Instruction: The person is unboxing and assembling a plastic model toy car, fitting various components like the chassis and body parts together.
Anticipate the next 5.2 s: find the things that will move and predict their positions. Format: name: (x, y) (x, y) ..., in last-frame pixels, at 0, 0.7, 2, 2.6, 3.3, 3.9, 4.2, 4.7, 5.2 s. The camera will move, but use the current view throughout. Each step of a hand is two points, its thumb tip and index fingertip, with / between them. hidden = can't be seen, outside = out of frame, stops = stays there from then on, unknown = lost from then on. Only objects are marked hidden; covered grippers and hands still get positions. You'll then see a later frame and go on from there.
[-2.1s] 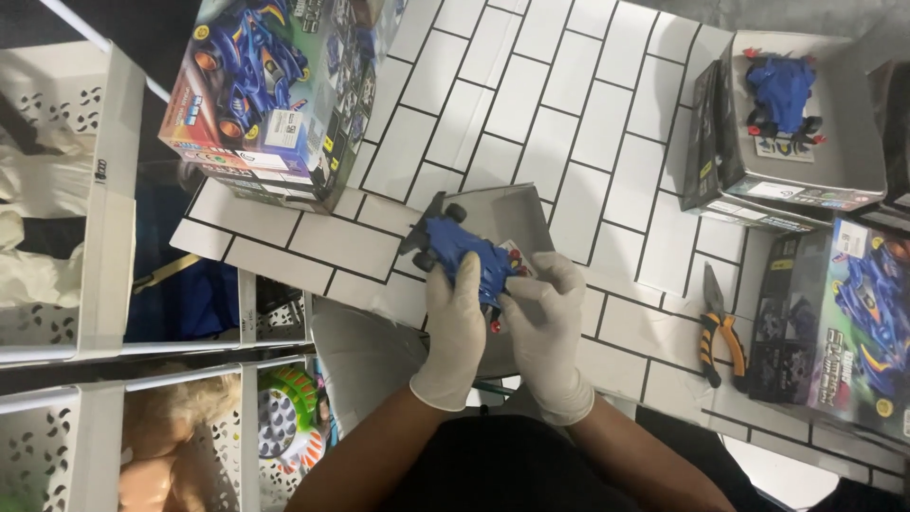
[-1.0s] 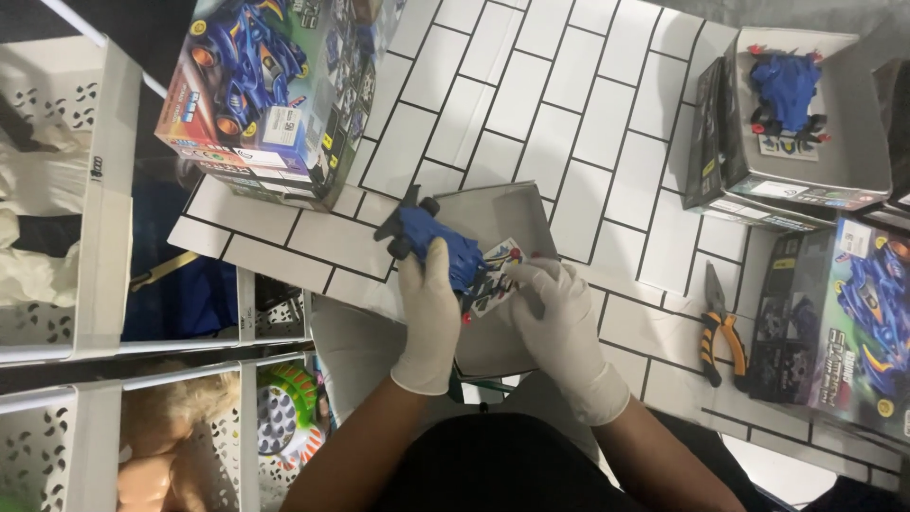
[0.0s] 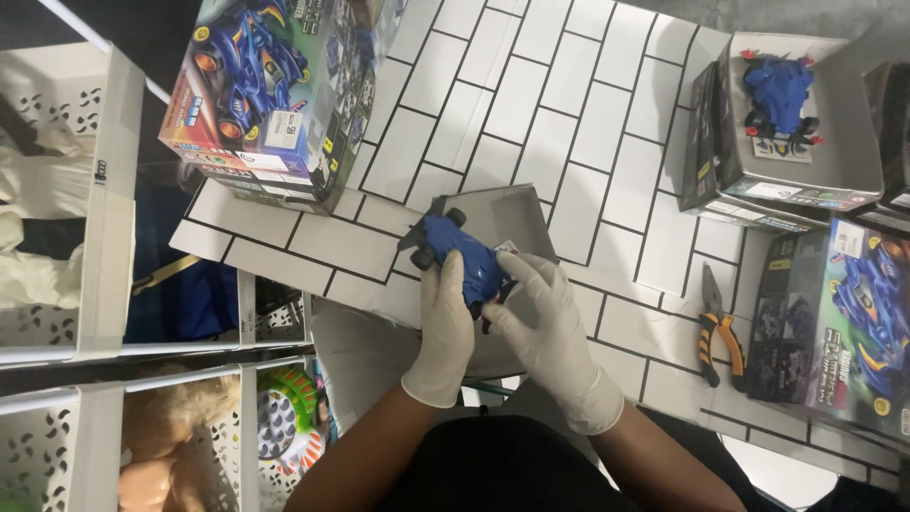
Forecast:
black toy car chassis: (455, 259) (438, 260) (484, 301) (484, 301) (484, 301) (484, 301) (484, 280) (503, 295) (503, 295)
blue toy car body shell: (466, 257) (508, 251) (509, 270) (515, 265) stops
small silver motor: hidden (453, 287) hidden (480, 309) (480, 309) (480, 309) (486, 309) (485, 300) (485, 300)
left hand: (471, 248)/(457, 230) (425, 243)/(424, 230) (516, 291)/(506, 216) (518, 239)/(521, 212) (484, 258)/(472, 237) (441, 269)/(452, 242) (452, 267)/(468, 237) (440, 239)/(452, 239) (551, 198)/(553, 189)
right hand: (484, 305)/(500, 254) (525, 297)/(531, 266) (529, 277)/(513, 249) (510, 228)/(514, 216) (524, 218)/(506, 208) (512, 254)/(502, 233) (500, 244)/(485, 227) (542, 229)/(531, 198) (525, 231)/(521, 221)

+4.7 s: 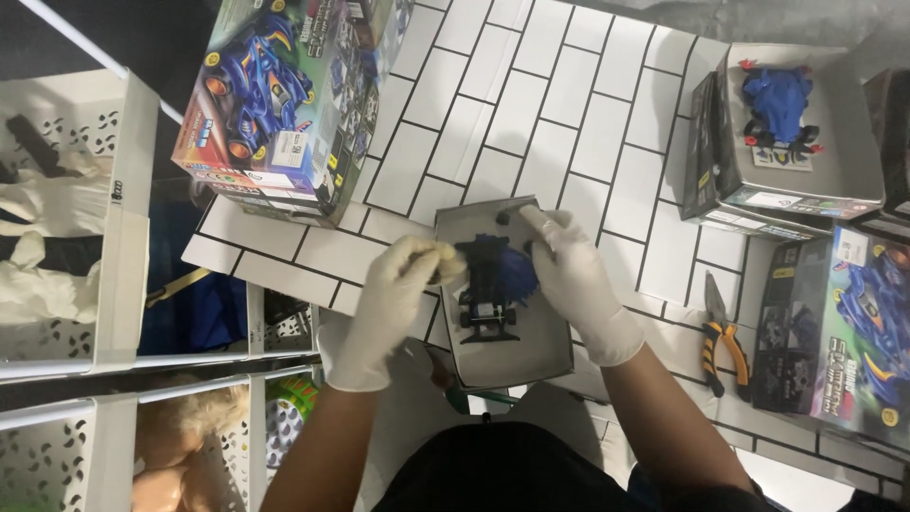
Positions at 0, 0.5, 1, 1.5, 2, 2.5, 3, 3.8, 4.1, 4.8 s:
black toy car chassis: (486, 289) (486, 289) (486, 289) (486, 289) (486, 289) (486, 289) (462, 316) (478, 322) (467, 302) (454, 279)
left hand: (439, 254)/(451, 253) (543, 215)/(546, 206) (489, 238)/(493, 209) (531, 259)/(540, 227) (523, 261)/(534, 236) (492, 232)/(512, 193) (461, 266)/(422, 219) (492, 288)/(487, 267) (474, 282)/(467, 256) (460, 279)/(454, 251)
right hand: (540, 242)/(529, 211) (521, 246)/(516, 236) (530, 254)/(523, 245) (527, 249)/(518, 253) (520, 256)/(517, 261) (527, 240)/(514, 224) (480, 276)/(471, 241) (510, 252)/(502, 244) (518, 235)/(514, 227) (513, 255)/(509, 250)

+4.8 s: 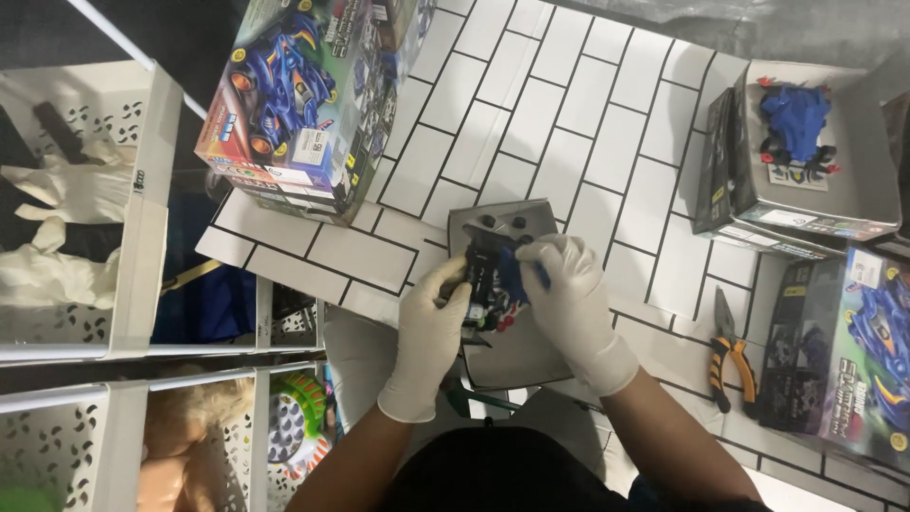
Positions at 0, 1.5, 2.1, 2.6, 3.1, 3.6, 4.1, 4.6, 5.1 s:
black toy car chassis: (481, 284) (488, 273) (488, 285) (485, 272) (499, 288) (482, 278) (483, 274) (460, 268) (473, 291)
left hand: (473, 283)/(468, 256) (479, 291)/(473, 265) (485, 294)/(481, 274) (475, 286)/(466, 269) (499, 292)/(495, 269) (478, 280)/(469, 256) (474, 276)/(471, 258) (466, 271)/(440, 255) (538, 307)/(555, 261)
right hand: (526, 262)/(523, 256) (502, 299)/(501, 279) (501, 287)/(503, 288) (497, 290)/(499, 285) (506, 291)/(497, 277) (523, 283)/(515, 258) (505, 317)/(512, 299) (646, 284)/(629, 261) (532, 296)/(528, 280)

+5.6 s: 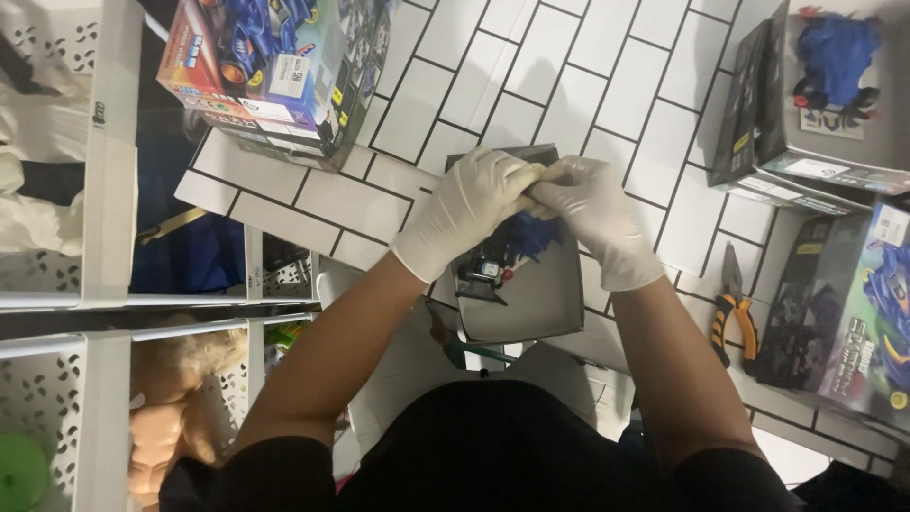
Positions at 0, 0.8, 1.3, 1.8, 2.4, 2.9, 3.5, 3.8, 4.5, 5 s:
black toy car chassis: (485, 263) (479, 216) (510, 228) (479, 234) (487, 271) (482, 269) (482, 269) (482, 269) (482, 269) (486, 247)
small silver motor: (489, 269) (489, 247) (525, 229) hidden hidden hidden (495, 270) (495, 270) (495, 270) (516, 268)
left hand: (531, 201)/(531, 175) (473, 184)/(467, 173) (485, 219)/(425, 140) (515, 229)/(501, 209) (523, 271)/(511, 252) (520, 236)/(518, 238) (532, 222)/(547, 184) (532, 222)/(537, 201) (491, 257)/(470, 215) (482, 259)/(471, 252)
right hand: (526, 189)/(528, 182) (599, 205)/(594, 193) (531, 239)/(532, 247) (593, 263)/(568, 249) (512, 247)/(513, 237) (537, 219)/(527, 205) (531, 216)/(533, 194) (522, 223)/(520, 208) (541, 199)/(526, 181) (512, 279)/(494, 249)

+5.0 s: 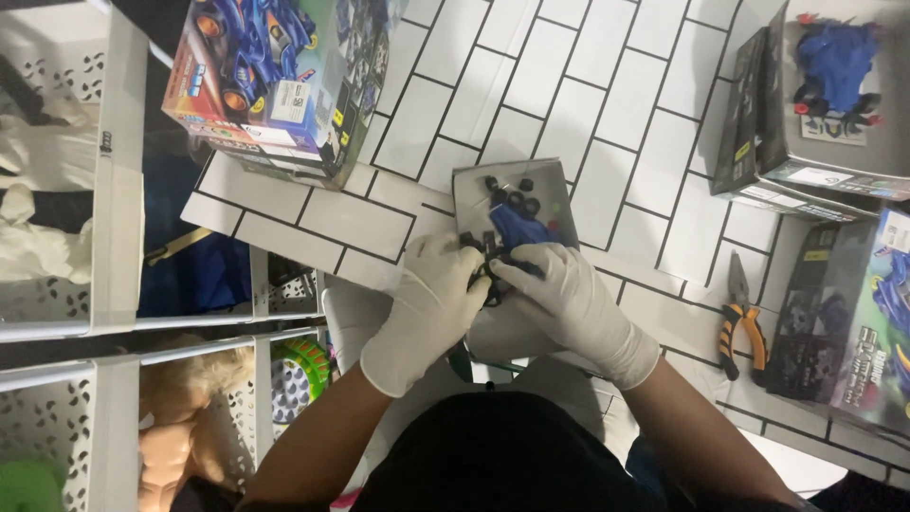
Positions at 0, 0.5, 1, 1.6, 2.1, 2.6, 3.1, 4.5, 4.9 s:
black toy car chassis: (486, 282) (517, 290) (520, 293) stops
orange-handled pliers: (739, 314) (739, 314) (739, 314) (675, 290) (582, 299) (555, 288) (520, 284) (527, 285) (577, 286)
small silver motor: (519, 287) (540, 284) (562, 281) (522, 245) (513, 275) (503, 249) hidden hidden hidden
left hand: (485, 278)/(474, 271) (504, 271)/(492, 269) (579, 296)/(574, 262) (525, 254)/(550, 249) (526, 263)/(563, 270) (494, 233)/(534, 249) (481, 222)/(516, 228) (495, 220)/(528, 230) (527, 228)/(512, 224)
right hand: (515, 296)/(496, 268) (539, 302)/(537, 284) (647, 268)/(645, 270) (669, 317)/(662, 268) (598, 321)/(566, 275) (565, 308)/(545, 264) (527, 309)/(522, 257) (530, 302)/(523, 258) (572, 315)/(568, 257)

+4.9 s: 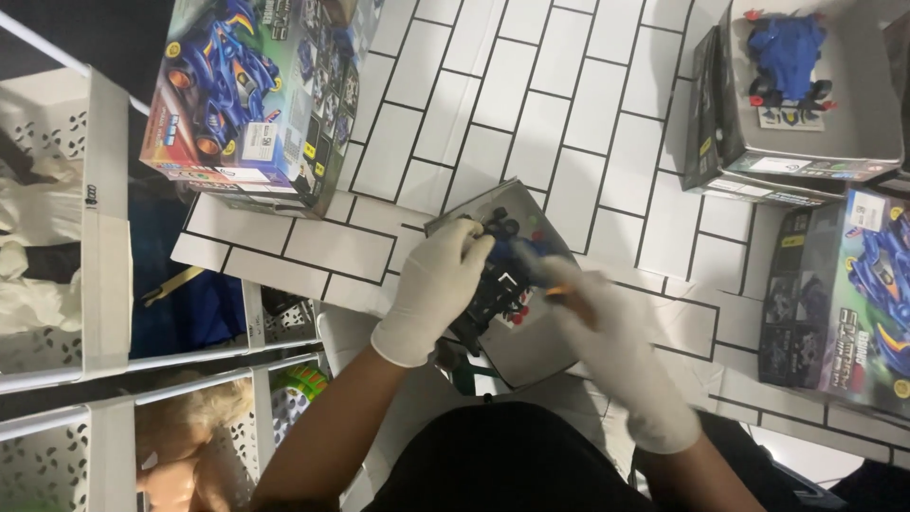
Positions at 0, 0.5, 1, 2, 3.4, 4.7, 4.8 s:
black toy car chassis: (486, 303) (491, 286) (502, 275) (438, 264) (454, 335) (417, 415) (444, 360)
orange-handled pliers: (552, 290) (653, 270) (661, 280) stops
left hand: (496, 238)/(485, 235) (493, 307)/(460, 290) (486, 289)/(472, 305) (443, 276)/(439, 271) (450, 237)/(508, 237) (459, 248)/(499, 249) (460, 260)/(499, 257)
right hand: (548, 319)/(538, 263) (647, 297)/(660, 260) (630, 42)/outside (571, 122)/(563, 125) (518, 317)/(541, 292) (499, 305)/(508, 278) (503, 296)/(498, 300)

